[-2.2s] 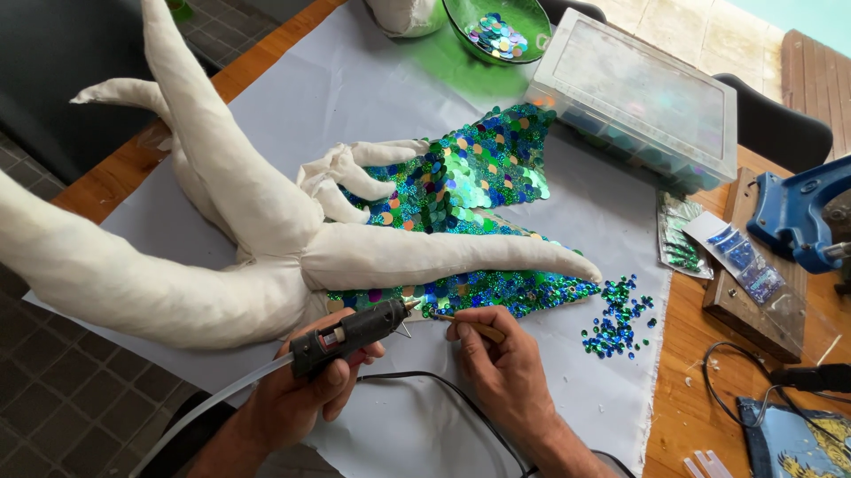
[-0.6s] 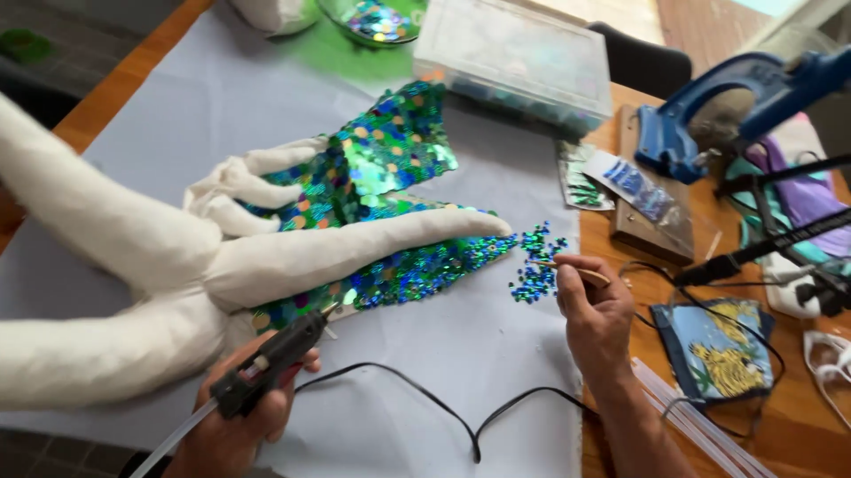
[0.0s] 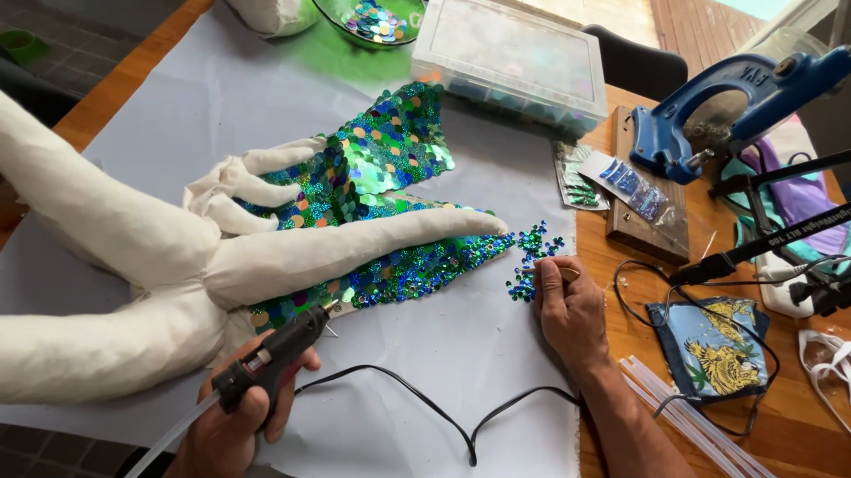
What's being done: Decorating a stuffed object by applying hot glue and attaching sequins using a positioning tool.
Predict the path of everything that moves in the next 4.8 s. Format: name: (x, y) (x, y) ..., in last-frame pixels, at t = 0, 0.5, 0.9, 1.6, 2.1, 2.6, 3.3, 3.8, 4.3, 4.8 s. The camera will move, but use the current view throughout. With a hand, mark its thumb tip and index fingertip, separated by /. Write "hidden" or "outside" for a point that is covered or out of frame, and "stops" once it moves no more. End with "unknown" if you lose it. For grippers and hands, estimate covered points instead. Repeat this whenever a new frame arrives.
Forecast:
black hot glue gun: (271, 358) (269, 348) (292, 335) (314, 321) (320, 319) (320, 319) (292, 339) (264, 346) stops
wooden-handled positioning tool: (558, 271) (564, 266) (466, 293) (425, 289) (426, 289) (426, 289) (411, 296) (385, 303) (381, 305) (452, 287)
left hand: (260, 387)/(316, 359) (258, 380)/(317, 351) (293, 345)/(317, 362) (325, 327)/(311, 351) (335, 324)/(316, 353) (332, 323)/(312, 356) (289, 353)/(317, 358) (245, 378)/(304, 354) stops
right hand: (546, 266)/(538, 268) (558, 255)/(544, 265) (460, 286)/(451, 294) (419, 282)/(410, 293) (418, 282)/(410, 291) (417, 282)/(409, 293) (399, 293)/(392, 300) (374, 302)/(364, 303) (371, 303)/(362, 302) (439, 280)/(424, 280)

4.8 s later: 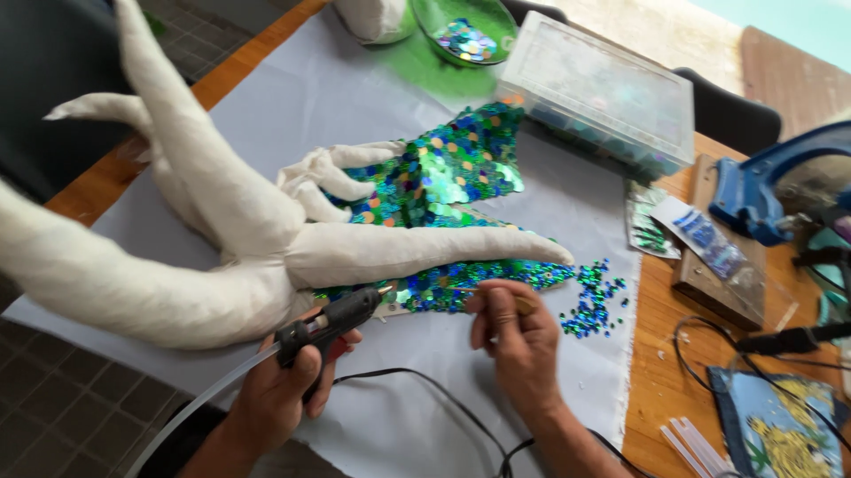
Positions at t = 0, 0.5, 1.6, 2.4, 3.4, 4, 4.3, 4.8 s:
black hot glue gun: (328, 325) (328, 325) (329, 326) (352, 315) (375, 313) (374, 317) (352, 321) (333, 327)
wooden-handled positioning tool: (511, 303) (609, 330) (599, 330) (514, 322) (490, 308) (487, 312) (458, 310) (442, 311)
left hand: (313, 347)/(359, 338) (312, 348)/(365, 334) (315, 347)/(366, 337) (349, 325)/(359, 349) (386, 318)/(358, 335) (382, 327)/(367, 340) (347, 334)/(355, 341) (317, 349)/(354, 334)
right hand: (499, 293)/(483, 291) (597, 319)/(585, 322) (588, 322)/(580, 320) (505, 312)/(495, 318) (483, 301)/(472, 307) (478, 305)/(466, 311) (450, 305)/(441, 310) (432, 307)/(421, 308)

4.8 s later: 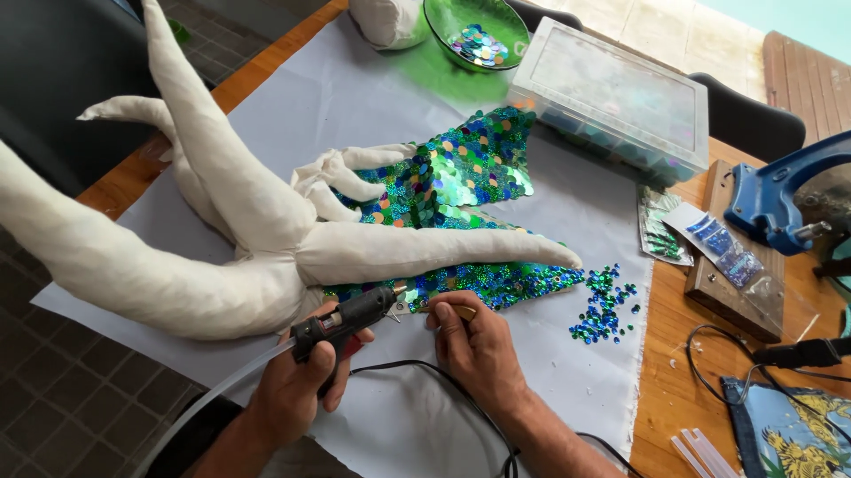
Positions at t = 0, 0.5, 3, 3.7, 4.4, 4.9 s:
wooden-handled positioning tool: (451, 311) (445, 313) hidden hidden (626, 355) hidden
left hand: (326, 343)/(364, 330) (326, 341)/(351, 312) (333, 351)/(368, 343) stops

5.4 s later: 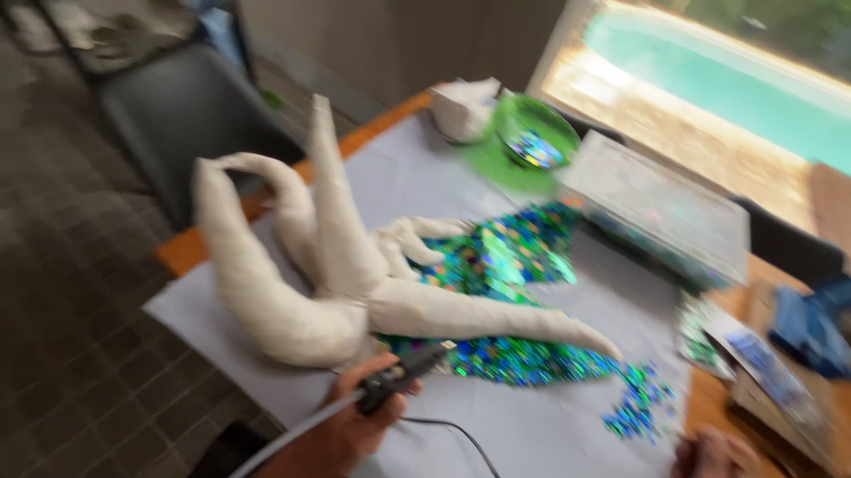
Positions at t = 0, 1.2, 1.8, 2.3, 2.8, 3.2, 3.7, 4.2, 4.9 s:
left hand: (401, 400)/(410, 379) (404, 387)/(419, 387) (410, 397)/(419, 394) (403, 394)/(421, 393) (400, 397)/(420, 393) (401, 390)/(417, 391) (400, 389)/(419, 387) stops
right hand: (712, 423)/(707, 432) (671, 429)/(659, 438) (674, 425)/(667, 432) (689, 416)/(675, 428) (693, 416)/(678, 424) (693, 411)/(678, 419) (693, 411)/(682, 421) (689, 422)/(679, 429) (679, 426)/(661, 426)

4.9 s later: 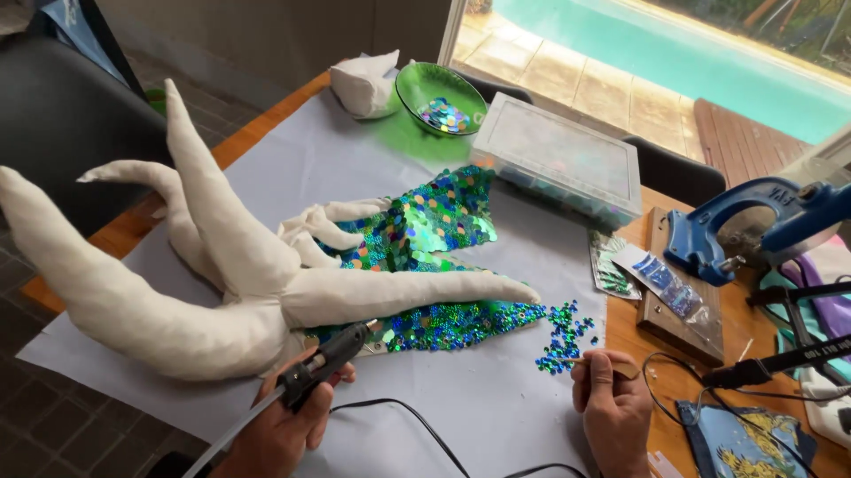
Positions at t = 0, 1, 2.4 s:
wooden-handled positioning tool: (605, 365) (583, 354) (591, 350)
right hand: (598, 354)/(584, 358) (572, 349)/(565, 351) (577, 334)/(566, 344)

